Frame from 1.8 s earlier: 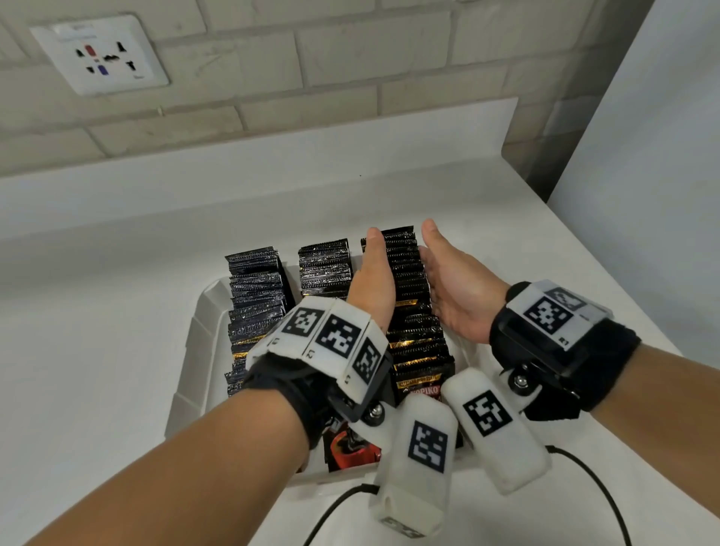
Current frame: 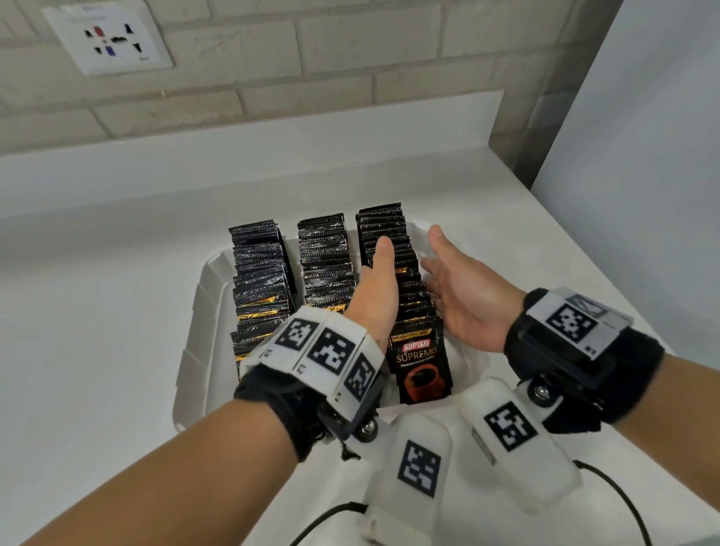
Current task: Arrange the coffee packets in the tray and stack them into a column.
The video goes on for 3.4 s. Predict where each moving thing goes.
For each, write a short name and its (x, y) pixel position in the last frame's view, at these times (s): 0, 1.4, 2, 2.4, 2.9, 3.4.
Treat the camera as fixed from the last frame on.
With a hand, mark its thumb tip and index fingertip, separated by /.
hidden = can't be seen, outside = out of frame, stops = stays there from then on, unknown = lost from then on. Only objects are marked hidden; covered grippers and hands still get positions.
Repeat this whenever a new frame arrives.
white plastic tray: (328, 332) (328, 333) (339, 325) (340, 315) stops
row of black coffee packets: (405, 298) (399, 285) stops
left hand: (392, 227)/(395, 258) (193, 345)/(176, 292) (197, 341)/(202, 309) (200, 334)/(203, 304) (199, 327)/(202, 301) (198, 326)/(202, 303)
right hand: (426, 231)/(391, 254) (272, 379)/(294, 401) (437, 421)/(416, 422) (436, 386)/(413, 375) (396, 380)/(414, 384) (387, 376)/(429, 382)

